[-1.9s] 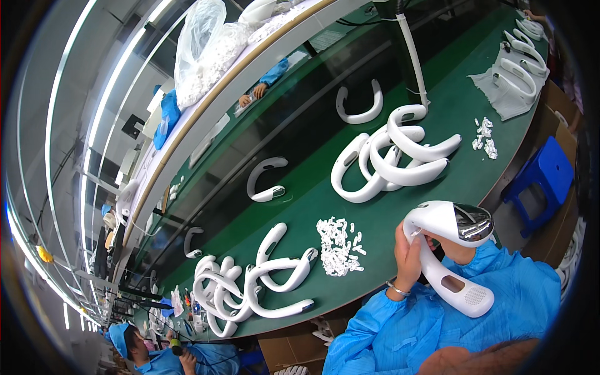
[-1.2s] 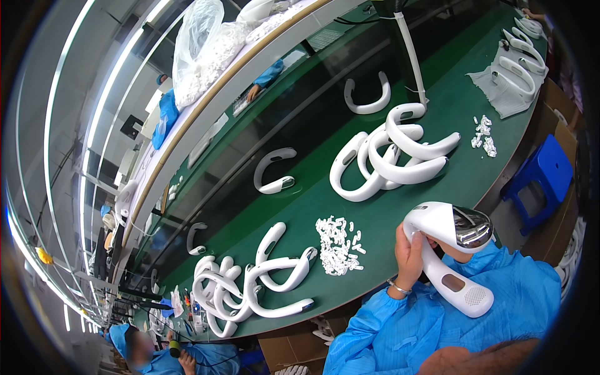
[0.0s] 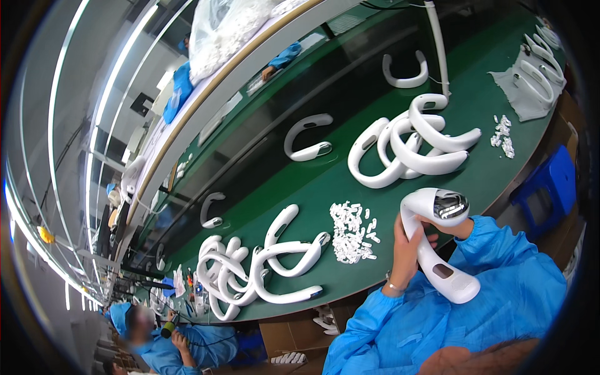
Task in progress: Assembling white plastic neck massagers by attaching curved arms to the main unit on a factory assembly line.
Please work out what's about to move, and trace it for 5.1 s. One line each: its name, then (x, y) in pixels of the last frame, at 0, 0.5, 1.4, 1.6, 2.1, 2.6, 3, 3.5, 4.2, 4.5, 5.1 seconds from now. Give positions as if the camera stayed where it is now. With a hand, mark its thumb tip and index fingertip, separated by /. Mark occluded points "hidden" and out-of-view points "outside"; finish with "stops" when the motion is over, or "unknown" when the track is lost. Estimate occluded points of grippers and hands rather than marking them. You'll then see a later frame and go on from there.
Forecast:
white neck massager: (416, 232) (335, 266) (368, 247) (375, 241) (369, 219) (285, 148) (300, 117) stops
white neck massager: (289, 143) (289, 143) (289, 143) (289, 143) (289, 143) (289, 143) (338, 76) (364, 51) (383, 201) (389, 203) (404, 205)
small white plastic cap: hidden hidden hidden hidden (397, 209) (428, 206) (427, 210) (428, 191) (392, 203) hidden hidden
left hand: (416, 225)/(418, 218) (361, 261)/(361, 252) (379, 242)/(377, 229) (384, 239)/(380, 227) (388, 227)/(393, 218) (291, 162)/(290, 161) (333, 111)/(328, 115) (347, 126)/(349, 123) (380, 202)/(387, 197) (371, 194)/(380, 195) (380, 196)/(386, 188)
right hand: (419, 218)/(413, 204) (375, 218)/(371, 215) (398, 241)/(390, 235) (400, 232)/(396, 231) (404, 210)/(400, 205) (434, 209)/(433, 206) (434, 213)/(433, 212) (434, 194)/(435, 194) (395, 205)/(393, 207) (386, 196)/(385, 198) (381, 190)/(379, 188)

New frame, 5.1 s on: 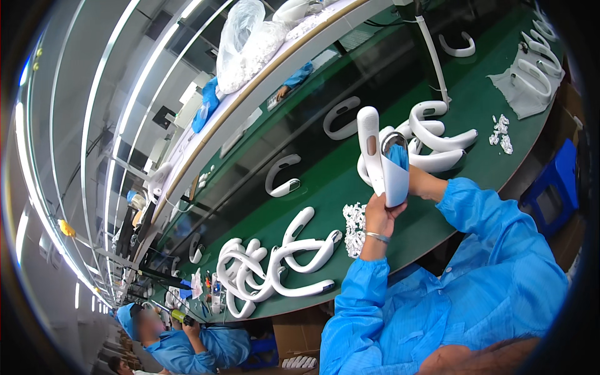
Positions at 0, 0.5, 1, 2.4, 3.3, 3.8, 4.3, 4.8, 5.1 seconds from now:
white neck massager: (384, 175) (395, 226) (427, 234) (336, 236) (430, 205) (472, 171) (462, 182) (438, 224) (429, 232)
small white plastic cap: hidden hidden hidden hidden hidden (491, 122) (447, 191) hidden hidden
left hand: (388, 194)/(394, 188) (403, 221)/(406, 213) (409, 232)/(397, 213) (364, 245)/(363, 238) (415, 222)/(415, 218) (458, 196)/(457, 194) (452, 204)/(446, 185) (432, 216)/(428, 199) (430, 222)/(437, 214)
right hand: (390, 189)/(389, 187) (409, 215)/(408, 213) (415, 231)/(405, 210) (383, 227)/(380, 225) (461, 182)/(461, 178) (492, 123)/(491, 120) (455, 199)/(453, 194) (438, 220)/(440, 209) (439, 218)/(438, 207)

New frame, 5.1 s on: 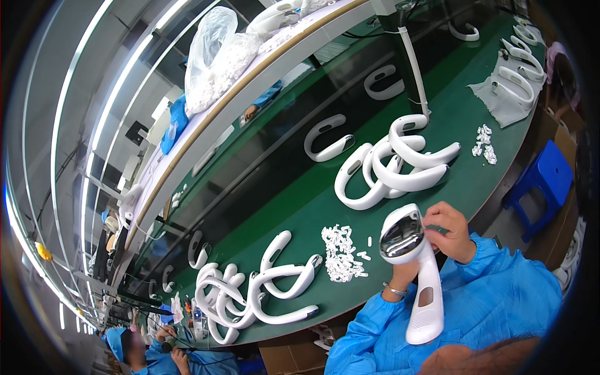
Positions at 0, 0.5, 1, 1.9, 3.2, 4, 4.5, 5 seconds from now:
white neck massager: (422, 262) (432, 252) (431, 249) (439, 258) (322, 140) (352, 122) stops
white neck massager: (308, 146) (308, 146) (308, 146) (308, 146) (355, 101) (417, 217) (422, 200) (426, 224)
small white plastic cap: hidden hidden hidden hidden hidden hidden (474, 129) (414, 210)
left hand: (416, 241)/(423, 233) (409, 235)/(418, 221) (417, 241)/(416, 224) (424, 245)/(417, 229) (328, 147)/(322, 150) (403, 205)/(405, 203) (418, 211)/(418, 207) (414, 217)/(414, 208)
right hand: (427, 239)/(426, 229) (432, 240)/(428, 232) (425, 244)/(426, 224) (432, 244)/(426, 231) (393, 116)/(388, 112) (485, 134)/(477, 128) (479, 134)/(478, 131) (423, 212)/(420, 209)

